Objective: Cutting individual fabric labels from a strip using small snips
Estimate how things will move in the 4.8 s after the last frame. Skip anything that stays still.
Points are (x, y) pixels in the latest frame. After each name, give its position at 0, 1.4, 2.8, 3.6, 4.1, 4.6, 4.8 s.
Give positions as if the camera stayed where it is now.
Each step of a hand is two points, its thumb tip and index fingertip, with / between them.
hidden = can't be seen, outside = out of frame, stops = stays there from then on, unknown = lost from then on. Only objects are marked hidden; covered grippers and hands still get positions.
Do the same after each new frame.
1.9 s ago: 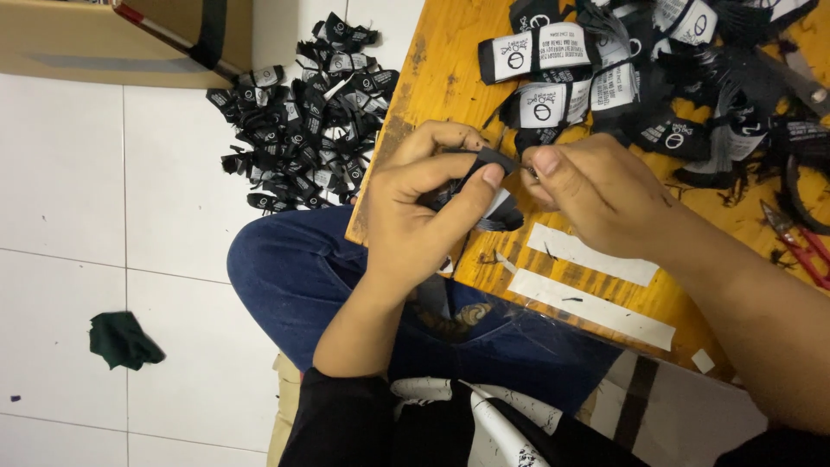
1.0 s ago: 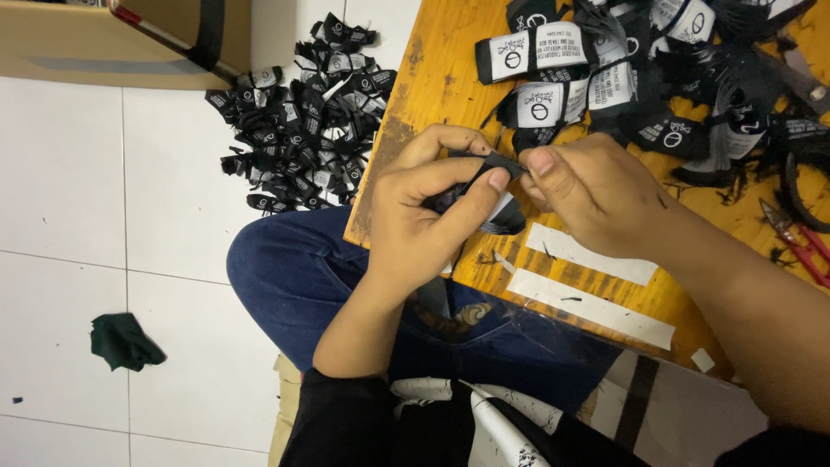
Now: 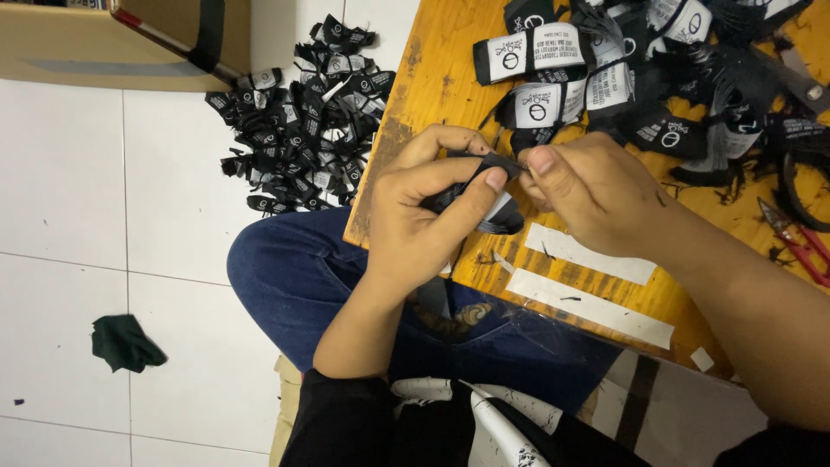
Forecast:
small black thread snips: (520, 166) (519, 165) (517, 164) (517, 164) (519, 163) (580, 164) (566, 200)
left hand: (496, 185)/(503, 174) (494, 184)/(502, 174) (499, 187)/(506, 176) (500, 187)/(509, 180) (502, 186)/(508, 178) (492, 177)/(516, 180) (485, 171)/(493, 113)
right hand: (532, 157)/(550, 213) (531, 160)/(553, 214) (527, 158)/(561, 211) (530, 158)/(560, 214) (534, 157)/(559, 211) (526, 192)/(520, 176) (519, 219)/(507, 205)

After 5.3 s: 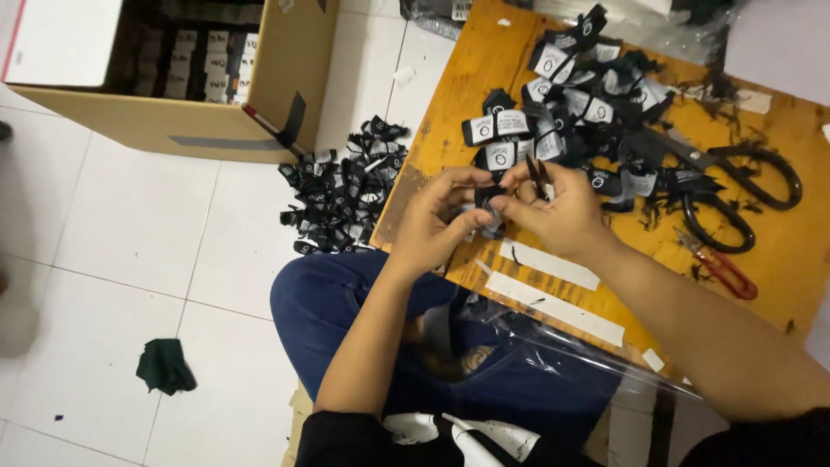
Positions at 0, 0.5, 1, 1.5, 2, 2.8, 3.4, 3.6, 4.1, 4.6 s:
bundle of black and white fabric labels: (488, 208) (491, 209) (493, 203) (485, 209) (479, 225) (471, 205) stops
small black thread snips: (539, 179) (543, 188) (550, 181) (546, 178) (545, 181) (504, 185) (505, 182) stops
left hand: (490, 218)/(484, 173) (491, 213)/(472, 184) (491, 208)/(471, 166) (497, 209)/(491, 181) (486, 214)/(487, 211) (469, 189)/(476, 183) stops
right hand: (496, 204)/(507, 186) (497, 198)/(506, 193) (503, 193)/(508, 184) (497, 194)/(505, 181) (506, 195)/(506, 187) (512, 175)/(520, 217) stops

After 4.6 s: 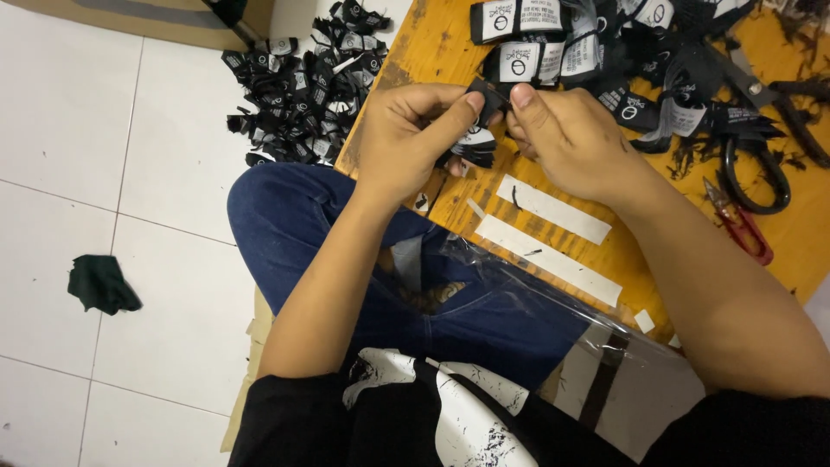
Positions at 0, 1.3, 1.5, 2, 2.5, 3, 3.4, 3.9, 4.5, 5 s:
bundle of black and white fabric labels: (476, 125) (483, 131) (483, 132) (484, 132) (484, 131) (486, 126) (475, 113) (489, 127) (491, 139) (470, 126)
small black thread snips: (507, 101) (510, 99) (509, 101) (508, 100) (510, 97) (562, 80) (544, 126) (570, 84) (572, 86) (517, 103)
left hand: (475, 104)/(482, 105) (486, 110)/(493, 111) (485, 111)/(491, 112) (486, 110)/(493, 111) (488, 112)/(493, 110) (488, 106)/(495, 104) (471, 101)/(467, 35) (489, 122)/(476, 40) (491, 130)/(508, 115) (481, 103)/(489, 100)
right hand: (520, 88)/(532, 150) (518, 91)/(539, 156) (520, 90)/(544, 158) (519, 88)/(538, 153) (521, 85)/(539, 153) (508, 112)/(510, 89) (496, 150)/(494, 139) (514, 111)/(523, 96) (516, 115)/(524, 99) (533, 81)/(522, 150)

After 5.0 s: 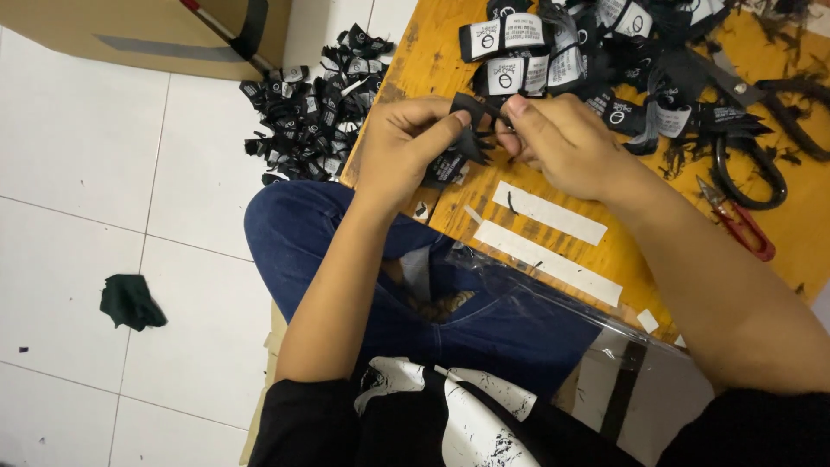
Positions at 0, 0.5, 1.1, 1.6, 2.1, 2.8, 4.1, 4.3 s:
right hand: (515, 98)/(511, 161) (513, 99)/(521, 165) (507, 101)/(530, 165) (505, 110)/(521, 162) (507, 111)/(526, 164) stops

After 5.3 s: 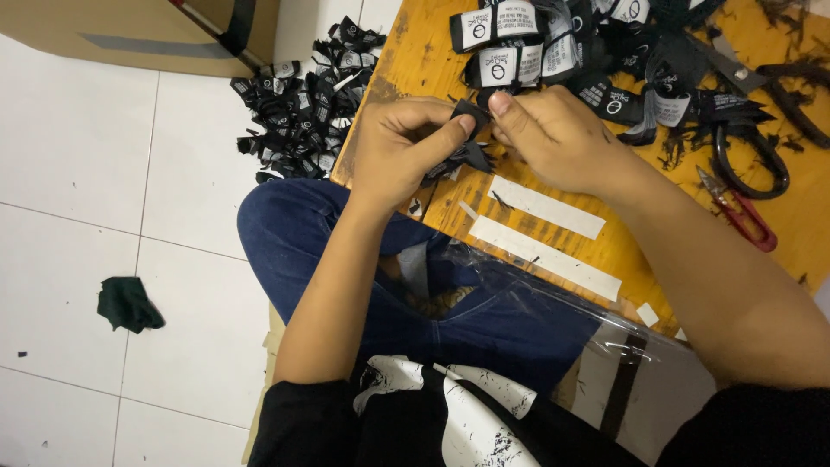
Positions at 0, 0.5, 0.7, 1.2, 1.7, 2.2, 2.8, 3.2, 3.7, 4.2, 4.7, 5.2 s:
bundle of black and white fabric labels: (460, 143) (462, 143) (463, 142) (464, 145) (462, 140) (444, 119) (436, 114) (436, 112) (415, 101) (414, 99) (420, 97) (422, 96)
small black thread snips: (489, 114) (490, 113) (489, 111) (489, 113) (503, 101) (532, 120) (534, 102) (529, 105) (528, 132) (554, 117) (497, 186) (544, 123)
left hand: (468, 127)/(468, 127) (466, 127)/(469, 127) (469, 126)/(469, 126) (472, 128)/(472, 129) (468, 124)/(471, 125) (435, 90)/(446, 92) (427, 84)/(437, 85) (425, 83)/(435, 83) (398, 76)/(415, 63) (398, 75)/(413, 62) (405, 74)/(414, 65) (404, 72)/(414, 68)
right hand: (495, 100)/(528, 161) (496, 97)/(531, 160) (495, 97)/(531, 160) (496, 96)/(527, 158) (514, 82)/(528, 145) (484, 167)/(498, 150) (493, 128)/(492, 126) (487, 121)/(487, 122) (466, 153)/(473, 95) (515, 121)/(519, 135) (451, 166)/(448, 147) (495, 108)/(497, 100)

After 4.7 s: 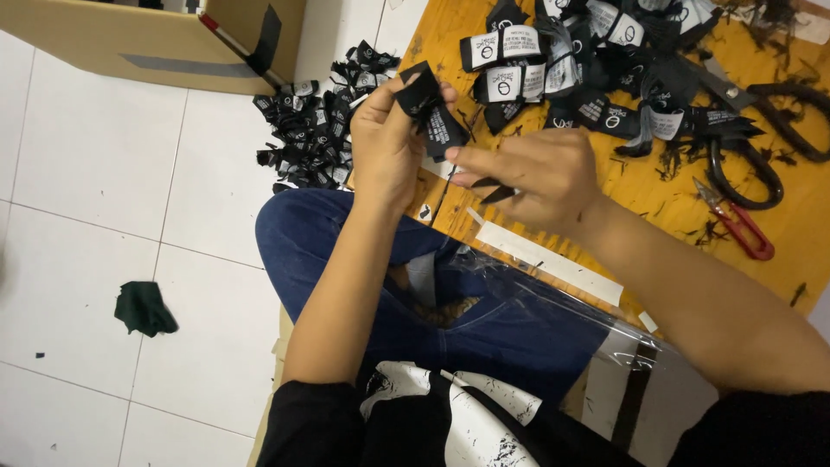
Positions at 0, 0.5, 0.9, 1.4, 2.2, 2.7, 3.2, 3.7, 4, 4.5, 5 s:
bundle of black and white fabric labels: (429, 109) (431, 109) (428, 106) (423, 105) (425, 107) (428, 105) (432, 108) (433, 110) (434, 110) (459, 128) (479, 141)
small black thread snips: (499, 191) (543, 134) (558, 99) (486, 136) (494, 118) (483, 142) (481, 143) (478, 147) (477, 149) (547, 93) (536, 131)
left hand: (417, 88)/(425, 80) (415, 87)/(425, 84) (411, 86)/(416, 84) (407, 86)/(415, 75) (406, 88)/(414, 80) (411, 85)/(417, 86) (416, 89)/(420, 90) (417, 89)/(426, 91) (418, 88)/(427, 91) (450, 105)/(453, 109) (479, 118)/(481, 120)
right hand: (456, 172)/(454, 153) (498, 120)/(500, 112) (520, 96)/(515, 99) (485, 142)/(501, 147) (494, 128)/(508, 147) (477, 146)/(512, 139) (472, 146)/(515, 147) (472, 148)/(512, 150) (472, 148)/(511, 151) (556, 105)/(526, 112) (484, 140)/(492, 128)

